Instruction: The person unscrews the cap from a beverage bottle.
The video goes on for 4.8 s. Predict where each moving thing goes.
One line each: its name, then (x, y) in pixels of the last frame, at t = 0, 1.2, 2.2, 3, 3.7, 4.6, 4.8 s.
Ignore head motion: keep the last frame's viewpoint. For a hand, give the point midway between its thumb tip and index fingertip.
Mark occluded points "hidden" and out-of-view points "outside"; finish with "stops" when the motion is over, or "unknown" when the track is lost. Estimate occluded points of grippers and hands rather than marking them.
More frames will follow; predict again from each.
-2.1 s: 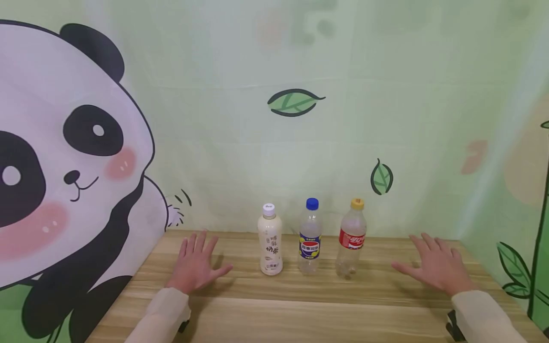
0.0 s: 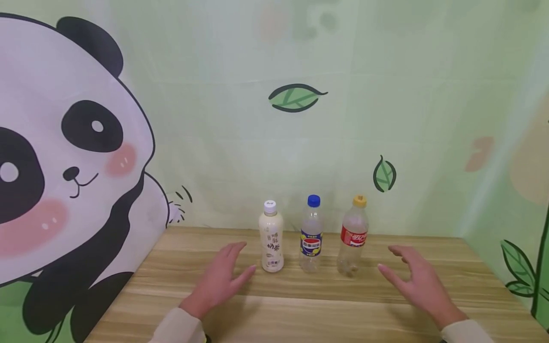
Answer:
left hand: (251, 248) (283, 250) (297, 240) (301, 235) (304, 230) (310, 227) (311, 226)
right hand: (372, 250) (346, 242) (324, 231) (311, 213) (309, 199) (304, 195) (304, 195)

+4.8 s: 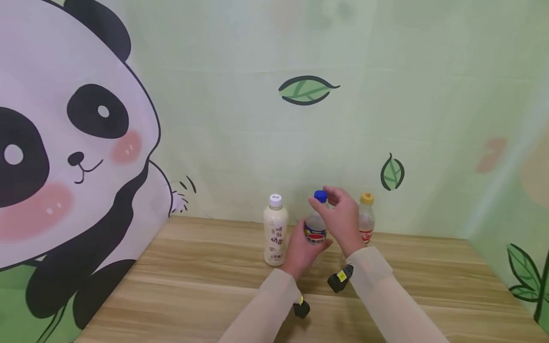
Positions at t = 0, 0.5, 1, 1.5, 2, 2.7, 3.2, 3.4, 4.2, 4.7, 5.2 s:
clear Pepsi bottle with blue label: (316, 233) (315, 232) (316, 232) (315, 234) (316, 240) (318, 251) (319, 260) (319, 263) (320, 270) stops
blue bottle cap: (320, 195) (320, 196) (320, 197) (321, 199) (323, 203) (325, 211) (324, 219) (324, 222) (325, 229) stops
left hand: (315, 222) (316, 220) (316, 221) (316, 223) (316, 228) (321, 240) (323, 250) (323, 254) (325, 260) stops
right hand: (310, 191) (309, 193) (308, 194) (309, 195) (309, 198) (311, 207) (310, 216) (310, 219) (311, 227) stops

